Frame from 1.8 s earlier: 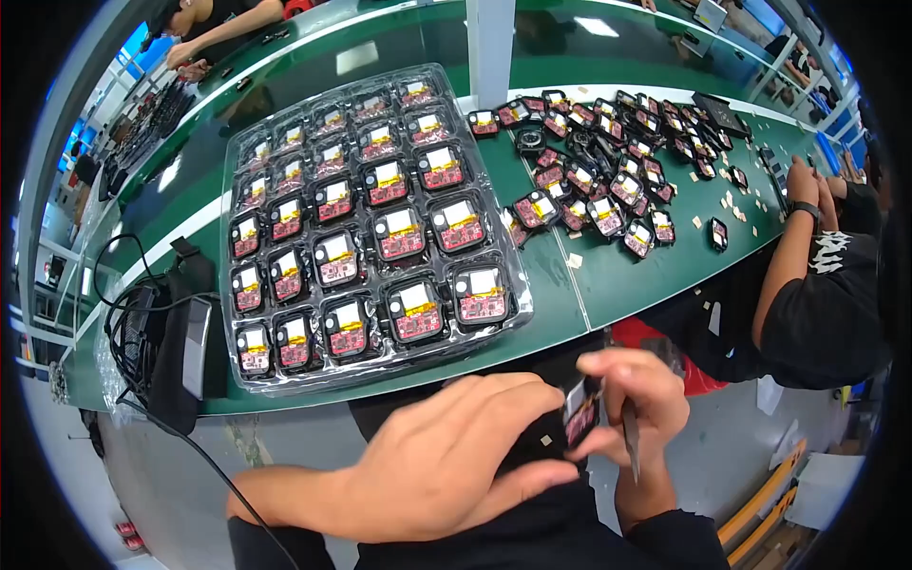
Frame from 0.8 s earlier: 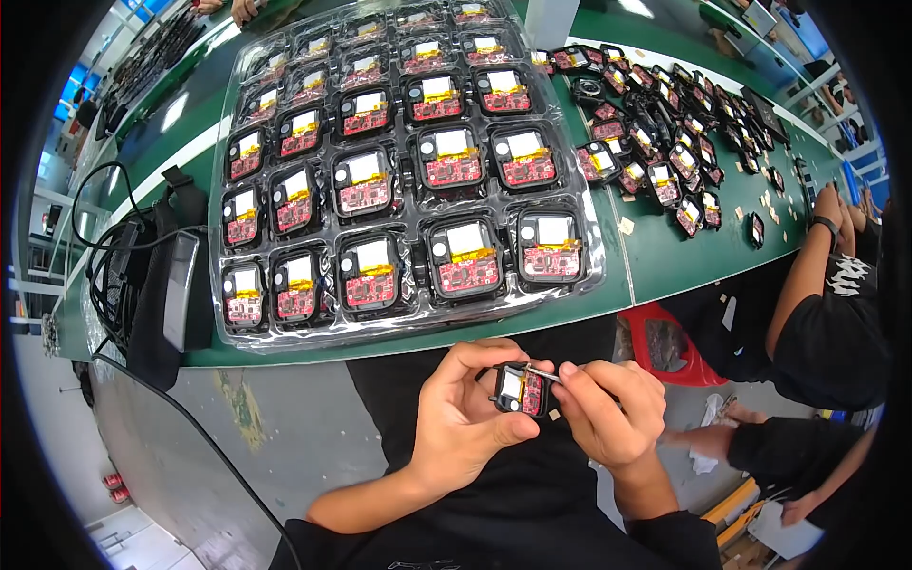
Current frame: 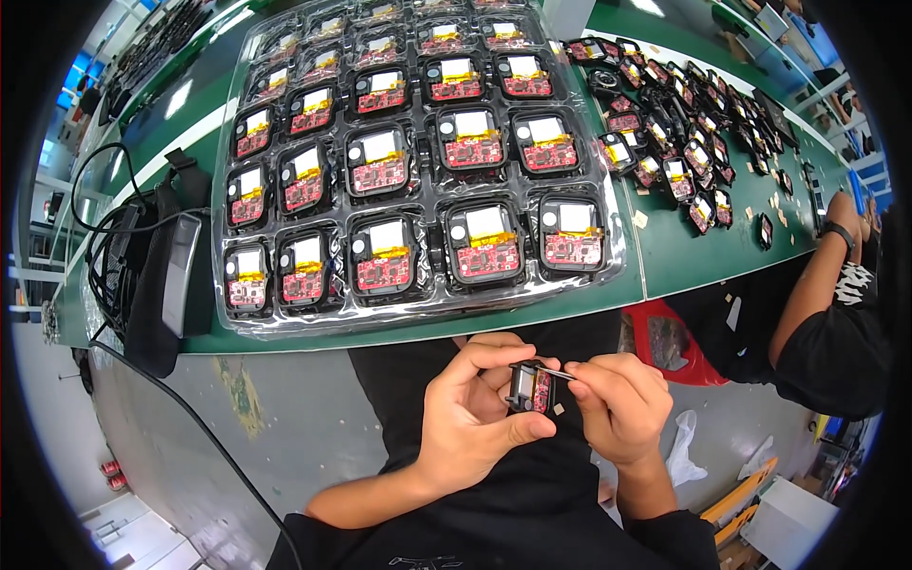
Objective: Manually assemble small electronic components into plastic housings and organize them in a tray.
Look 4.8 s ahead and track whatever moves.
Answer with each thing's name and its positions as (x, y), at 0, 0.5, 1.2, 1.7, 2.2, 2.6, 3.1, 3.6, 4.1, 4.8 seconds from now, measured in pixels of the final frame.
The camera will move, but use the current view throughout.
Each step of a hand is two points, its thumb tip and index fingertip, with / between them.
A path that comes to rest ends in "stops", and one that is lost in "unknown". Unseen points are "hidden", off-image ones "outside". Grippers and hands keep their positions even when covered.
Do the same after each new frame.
metal tweezers: (556, 373) (546, 371) (617, 210) (616, 217) (615, 216) (645, 247) (652, 452) (573, 366) (558, 371) (552, 375)
black housing with red circuit board: (532, 389) (528, 387) (212, 253) (270, 88) (275, 89) (266, 79) stops
black housing with red circuit board: (616, 151) (616, 151) (616, 151) (624, 182) (626, 189) (645, 218) (601, 433) (542, 390) (539, 395) (529, 392)
left hand: (551, 434)/(526, 348) (546, 429)/(525, 353) (179, 248)/(166, 166) (273, 77)/(268, 64) (273, 81)/(271, 71) (255, 64)/(240, 35) (576, 472)/(591, 349) (535, 437)/(527, 343) (549, 427)/(540, 360) (542, 425)/(526, 358)
right hand: (563, 380)/(576, 366) (553, 380)/(562, 366) (598, 213)/(616, 165) (596, 219)/(626, 194) (595, 223)/(633, 199) (623, 243)/(652, 218) (582, 463)/(604, 413) (582, 375)/(588, 354) (587, 390)/(579, 373) (583, 397)/(574, 379)

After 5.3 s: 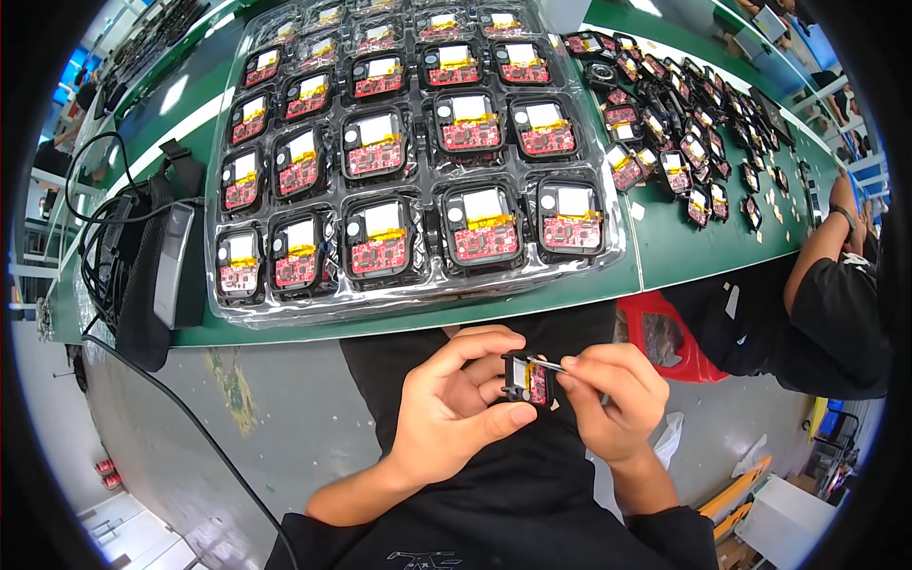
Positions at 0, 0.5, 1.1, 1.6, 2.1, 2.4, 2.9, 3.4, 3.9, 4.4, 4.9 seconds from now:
metal tweezers: (550, 365) (551, 363) (545, 367) (615, 198) (613, 224) (614, 225) (673, 334) (648, 429) (554, 368) stops
black housing with red circuit board: (526, 379) (527, 378) (527, 381) (355, 378) (311, 47) stops
black housing with red circuit board: hidden hidden hidden hidden (615, 228) (617, 229) (664, 286) (589, 415) (527, 374) stops
left hand: (533, 420)/(517, 341) (528, 412)/(516, 338) (527, 417)/(519, 342) (324, 410)/(331, 288) (311, 40)/(307, 32) (319, 44)/(314, 25) (340, 7)/outside (566, 461)/(576, 362) (511, 402)/(517, 325) (527, 409)/(531, 332) (524, 408)/(531, 333)
right hand: (557, 375)/(567, 363) (561, 369)/(573, 359) (559, 372)/(564, 366) (598, 236)/(612, 199) (589, 241)/(619, 219) (589, 240)/(617, 219) (613, 295)/(659, 314) (568, 488)/(604, 414) (550, 378)/(576, 354) stops

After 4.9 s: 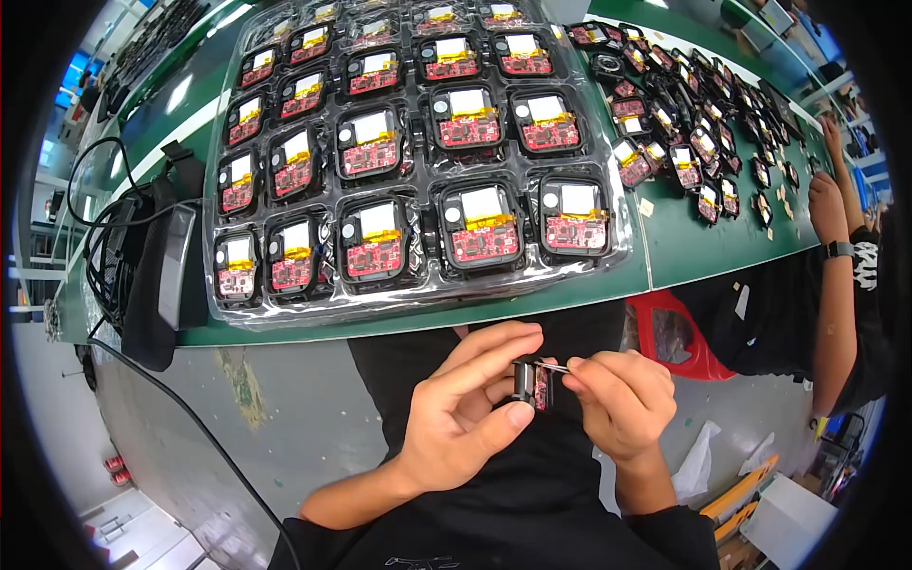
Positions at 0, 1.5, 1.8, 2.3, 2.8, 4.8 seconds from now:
metal tweezers: (554, 368) (547, 367) (549, 364) (544, 363) (545, 363) (666, 256)
black housing with red circuit board: (533, 385) (524, 380) (523, 376) (523, 376) (527, 377) (374, 24)
black housing with red circuit board: (630, 162) (630, 162) (630, 162) (630, 162) (630, 162) (657, 209)
left hand: (527, 411)/(536, 334) (511, 399)/(522, 331) (510, 394)/(523, 330) (508, 391)/(520, 330) (517, 392)/(525, 333) (373, 12)/outside
right hand: (559, 374)/(578, 361) (552, 372)/(570, 363) (554, 371)/(572, 362) (552, 366)/(567, 359) (552, 365)/(567, 357) (635, 236)/(666, 230)

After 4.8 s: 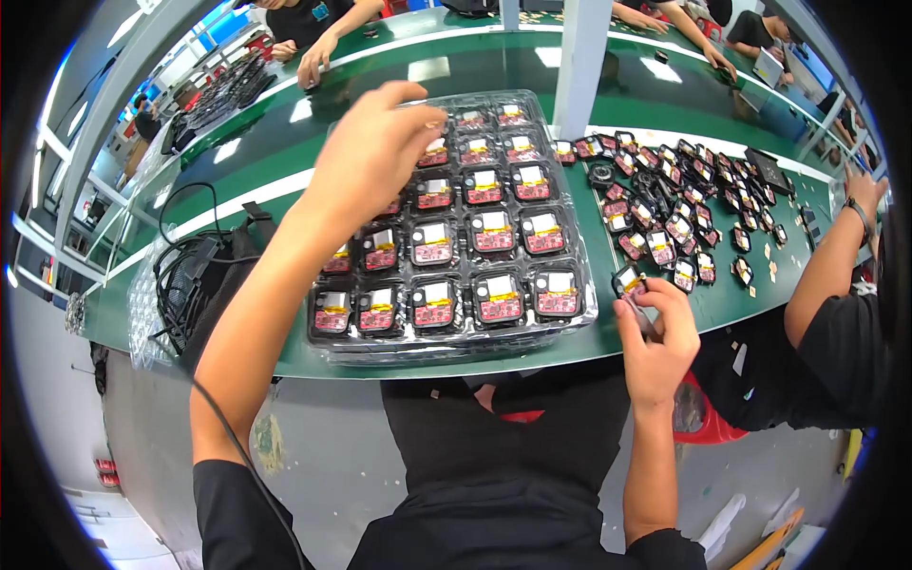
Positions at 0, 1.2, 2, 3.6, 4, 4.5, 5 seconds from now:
metal tweezers: (643, 321) (531, 410) (535, 410) (547, 410) (657, 268) (648, 292) (657, 305)
black housing with red circuit board: (630, 285) (496, 411) (508, 415) (508, 423) (426, 375) (468, 137) (475, 149)
black housing with red circuit board: (633, 245) (633, 245) (633, 245) (633, 245) (633, 245) (639, 272) (653, 276)
left hand: (431, 144)/(438, 124) (502, 447)/(503, 380) (513, 443)/(512, 380) (513, 454)/(510, 385) (408, 373)/(416, 307) (467, 127)/(467, 110) (473, 142)/(469, 132)
right hand: (618, 308)/(641, 300) (535, 419)/(545, 403) (539, 414)/(548, 404) (553, 413)/(558, 401) (646, 274)/(672, 246) (633, 284)/(655, 274) (641, 284)/(663, 274)

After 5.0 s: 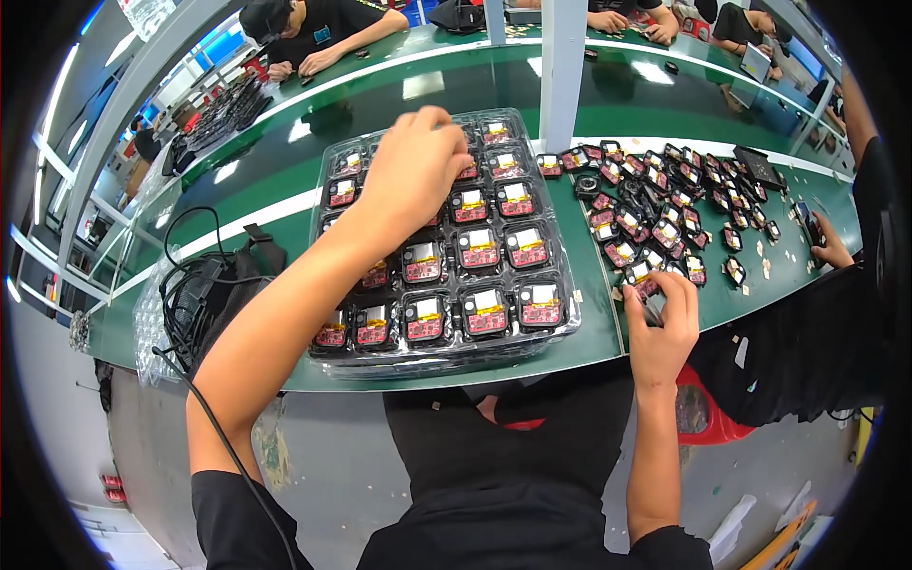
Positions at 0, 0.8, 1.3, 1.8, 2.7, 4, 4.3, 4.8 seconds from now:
metal tweezers: (648, 309) (571, 395) (541, 403) (539, 402) (549, 403) (630, 314) stops
black housing with red circuit board: (643, 281) (519, 399) (521, 403) (521, 403) (532, 407) (510, 161) stops
left hand: (462, 160)/(458, 151) (510, 425)/(514, 378) (519, 429)/(518, 382) (522, 428)/(522, 383) (533, 432)/(529, 380) (509, 147)/(503, 141) (505, 156)/(501, 147) (514, 165)/(506, 150)
right hand: (632, 290)/(653, 278) (550, 415)/(574, 376) (553, 409)/(556, 397) (549, 410)/(556, 399) (561, 408)/(564, 398) (625, 315)/(643, 304) stops

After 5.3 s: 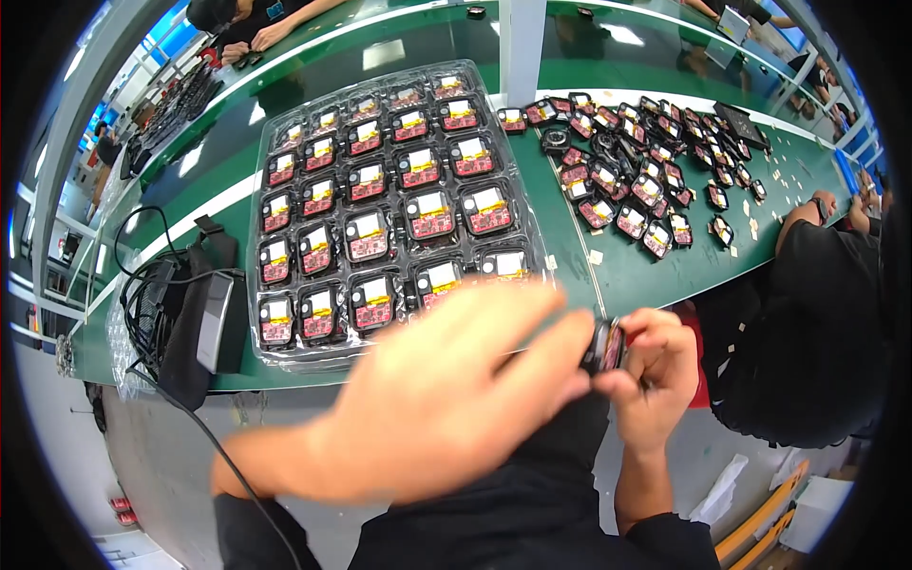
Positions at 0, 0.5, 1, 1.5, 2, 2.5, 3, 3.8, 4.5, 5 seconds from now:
metal tweezers: (644, 382) (579, 415) (519, 393) (519, 392) (522, 388) (519, 388) (597, 293) (588, 254) (584, 250) (642, 380)
black housing with red circuit board: (606, 346) (524, 404) (484, 406) (490, 404) (499, 398) (496, 399) (428, 444) (281, 134) stops
black housing with red circuit board: (596, 211) (596, 211) (596, 211) (596, 211) (596, 211) (596, 211) (596, 211) (589, 243) (589, 244) (593, 340)
left hand: (551, 387)/(576, 322) (524, 450)/(516, 371) (483, 439)/(484, 370) (490, 434)/(489, 365) (501, 431)/(493, 363) (497, 426)/(491, 365) (410, 490)/(415, 395) (279, 129)/(280, 121) (283, 122)/(279, 108) (513, 471)/(515, 445)
right hand: (585, 377)/(640, 341) (526, 456)/(575, 379) (532, 395)/(531, 383) (522, 402)/(528, 386) (527, 397)/(530, 381) (531, 397)/(529, 382) (592, 323)/(602, 294) (570, 259)/(599, 251) (574, 263)/(592, 253) (588, 380)/(627, 338)

